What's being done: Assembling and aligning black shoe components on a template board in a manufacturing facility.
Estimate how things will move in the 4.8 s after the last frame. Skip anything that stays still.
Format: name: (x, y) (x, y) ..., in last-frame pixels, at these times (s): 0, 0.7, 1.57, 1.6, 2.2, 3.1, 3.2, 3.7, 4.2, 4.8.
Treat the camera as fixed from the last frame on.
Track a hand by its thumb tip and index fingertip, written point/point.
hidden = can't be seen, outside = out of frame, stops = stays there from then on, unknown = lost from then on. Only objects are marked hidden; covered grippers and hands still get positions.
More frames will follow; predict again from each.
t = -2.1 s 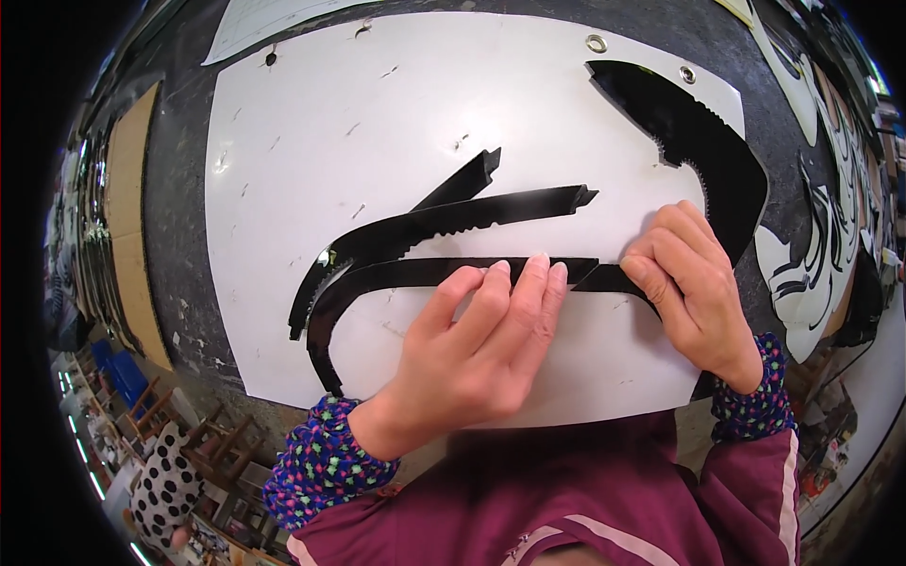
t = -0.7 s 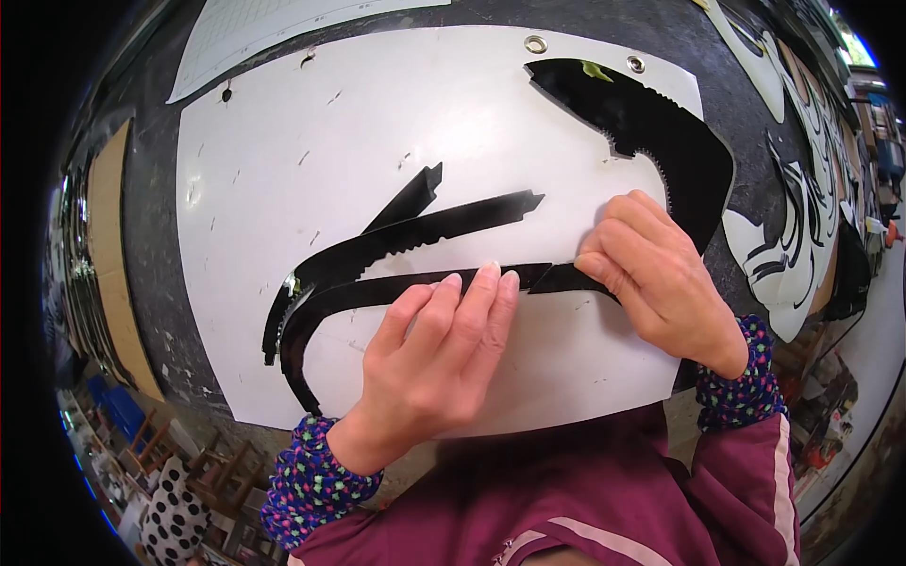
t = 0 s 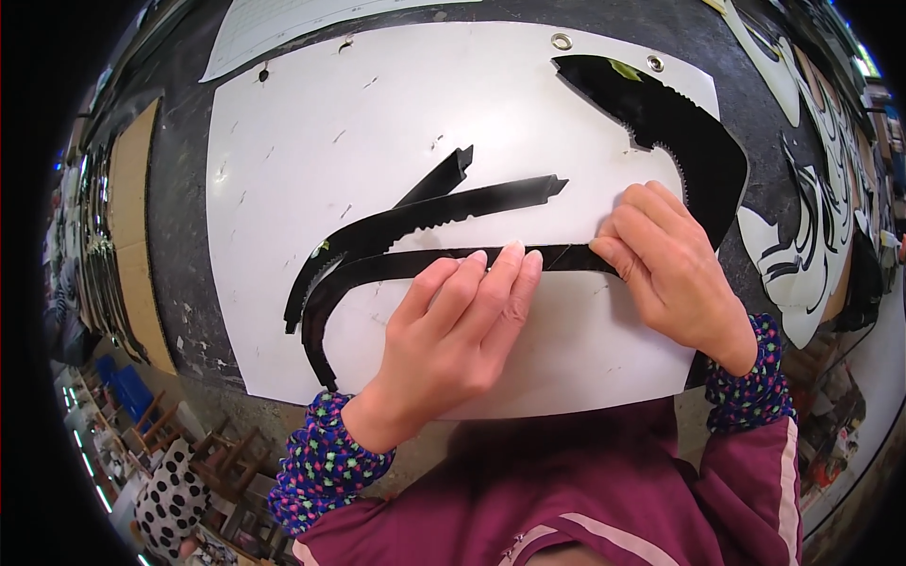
large curved glossy black shoe panel: (704, 149) (706, 152) (708, 153) (711, 155) (714, 153) (672, 160) (670, 145) (662, 134) (665, 124) (666, 123)
curved black shoe trim strip: (403, 265) (387, 262) (389, 236) (382, 234) (374, 223) stops
left hand: (495, 294)/(525, 258) (495, 303)/(531, 254) (494, 283)/(519, 254) (489, 279)/(519, 252) (524, 232)/(564, 193) (559, 140)/(620, 86) (559, 136)/(612, 76) (554, 122)/(600, 71) (563, 118)/(598, 70) (563, 134)/(601, 84)
right hand: (601, 242)/(620, 244) (598, 245)/(615, 243) (618, 232)/(633, 208) (618, 230)/(631, 207) (615, 216)/(620, 200) (664, 165)/(687, 125) (657, 161)/(686, 114) (648, 157)/(672, 100) (656, 156)/(677, 99) (659, 150)/(681, 89)

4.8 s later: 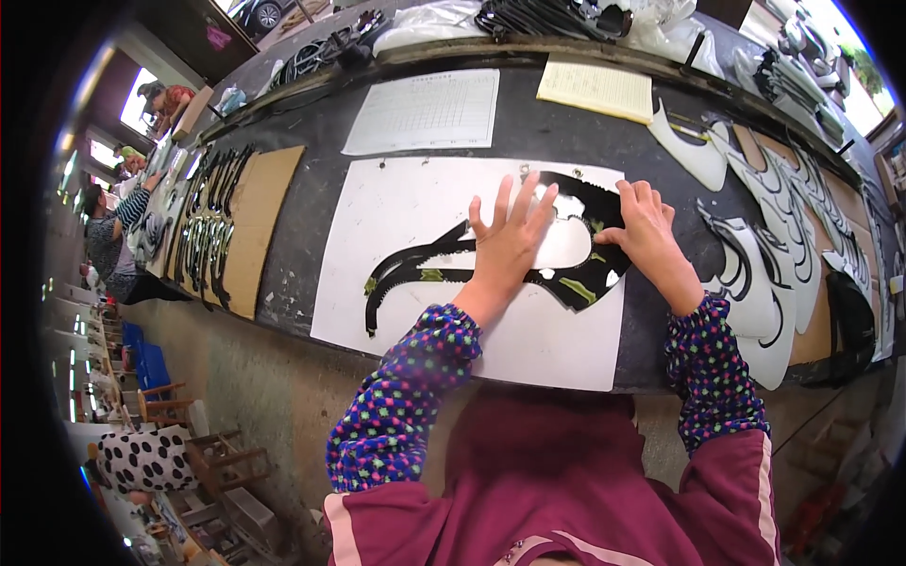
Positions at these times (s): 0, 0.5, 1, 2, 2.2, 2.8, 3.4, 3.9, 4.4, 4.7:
large curved glossy black shoe panel: (604, 212) (725, 23) hidden hidden hidden hidden hidden hidden hidden hidden
curved black shoe trim strip: (429, 275) (606, 193) hidden hidden hidden hidden hidden hidden hidden hidden
curved black shoe trim strip: (429, 250) (425, 256) (443, 240) (477, 291) (471, 293) (449, 293) (447, 284) (446, 281) (444, 270) (445, 270)
curved black shoe trim strip: (444, 238) (411, 257) (421, 256) (421, 268) stops
large curved glossy black shoe panel: hidden hidden hidden hidden hidden (795, 238) (586, 227) (600, 206) stops
left hand: (538, 222)/(556, 191) (464, 262)/(459, 241) (465, 273)/(464, 244) (486, 292)/(511, 274) (486, 294)/(510, 276) (489, 294)/(510, 277) (533, 301)/(536, 264) (501, 316)/(515, 295) (496, 305)/(504, 283) (496, 307)/(505, 284)
right hand: (608, 233)/(620, 190) (719, 31)/(701, 7) (643, 4)/(641, 10) (754, 277)/(769, 257) (757, 276)/(771, 249) (776, 244)/(800, 240) (590, 315)/(567, 288) (558, 269)/(560, 254) (562, 297)/(559, 273) (555, 298)/(553, 272)

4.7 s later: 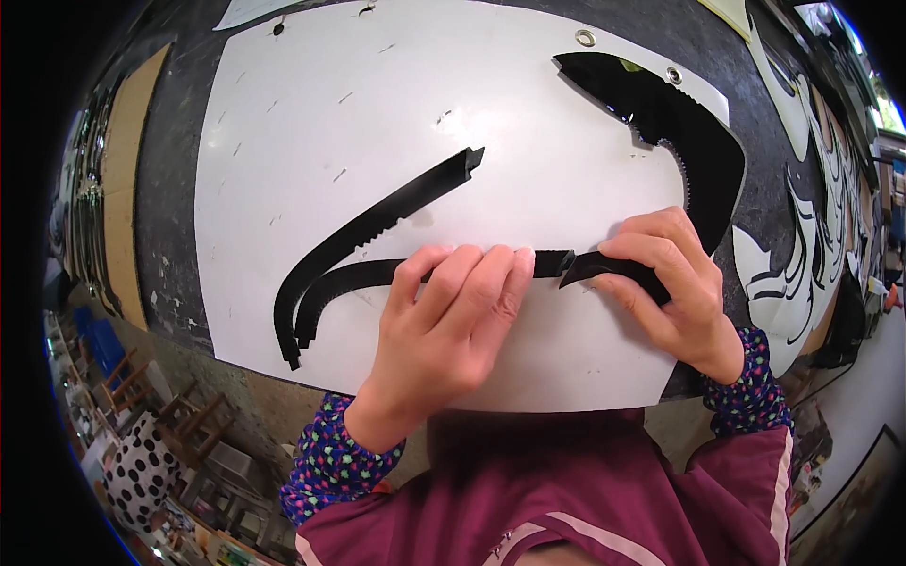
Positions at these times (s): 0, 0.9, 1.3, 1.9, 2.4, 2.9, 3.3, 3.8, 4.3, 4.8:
left hand: (496, 288)/(518, 254) (491, 296)/(521, 260) (492, 295)/(523, 263) (497, 295)/(526, 265) (492, 298)/(522, 263) (493, 297)/(522, 263) (503, 299)/(553, 273) (501, 298)/(549, 270) (492, 303)/(522, 265) (491, 297)/(529, 253)

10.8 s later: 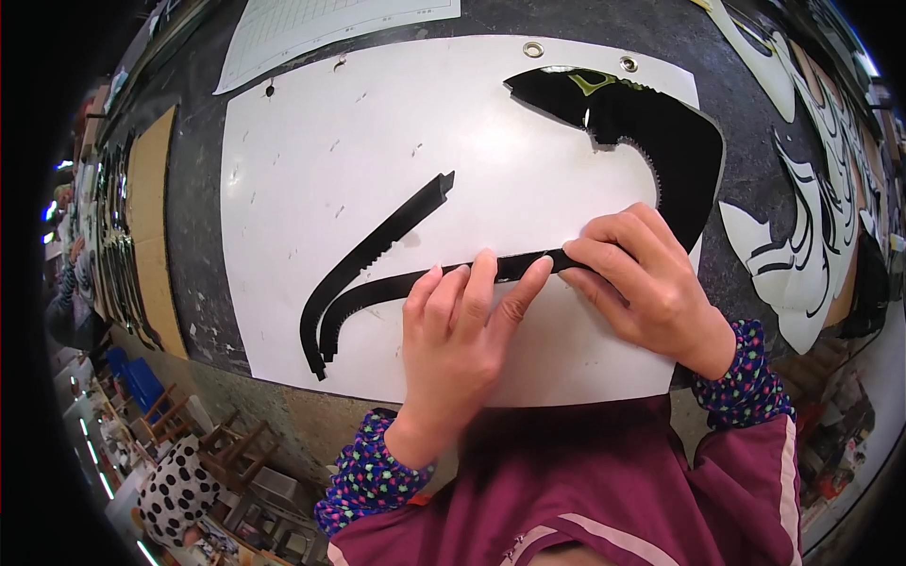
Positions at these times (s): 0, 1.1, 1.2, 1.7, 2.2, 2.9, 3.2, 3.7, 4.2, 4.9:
curved black shoe trim strip: (413, 284) (393, 289) (393, 287) (395, 290) (390, 284) (389, 275) (388, 299) (396, 312) (409, 309) (409, 309)
large curved glossy black shoe panel: (679, 139) (654, 141) (652, 140) (656, 144) (659, 138) (667, 140) (665, 145) (672, 154) (672, 146) (664, 144)
left hand: (488, 301)/(533, 258) (483, 325)/(512, 276) (485, 326)/(515, 274) (482, 324)/(511, 278) (516, 322)/(513, 273) (528, 302)/(528, 261) (478, 315)/(500, 270) (485, 274)/(517, 217) (530, 158)/(570, 97) (515, 157)/(549, 99)
right hand: (578, 275)/(579, 252) (553, 284)/(553, 264) (552, 283)/(554, 263) (565, 293)/(569, 269) (564, 273)/(582, 259) (559, 247)/(593, 238) (585, 249)/(598, 237) (610, 274)/(606, 254) (632, 236)/(628, 217) (654, 207)/(652, 190)

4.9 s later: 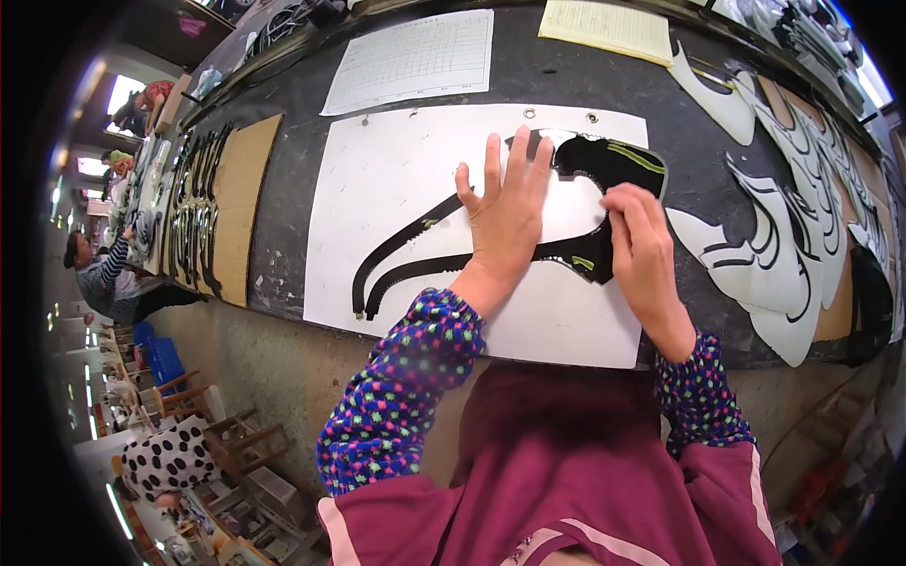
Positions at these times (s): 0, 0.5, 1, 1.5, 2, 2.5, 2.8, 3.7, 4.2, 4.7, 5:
curved black shoe trim strip: (440, 265) (440, 265) (430, 267) (419, 273) (424, 284) (435, 254) (452, 229) (451, 214) (449, 214) (441, 215) (438, 218)
large curved glossy black shoe panel: (623, 168) (625, 161) (624, 160) (645, 160) (692, 131) (635, 134) (646, 141) (648, 159) (642, 156) stops
left hand: (524, 183)/(544, 143) (473, 189)/(485, 162) (487, 259)/(500, 234) (482, 248)/(505, 206) (512, 251)/(533, 222) (488, 230)/(483, 197) (509, 225)/(514, 188) (499, 155)/(519, 119) (540, 162)/(562, 118) (500, 149)/(512, 116) (534, 153)/(549, 115)
right hand: (617, 214)/(612, 200) (610, 183)/(628, 141) (621, 178)/(638, 131) (659, 167)/(659, 139) (704, 135)/(704, 93) (639, 138)/(637, 118) (650, 141)/(640, 122) (657, 152)/(651, 128) stops

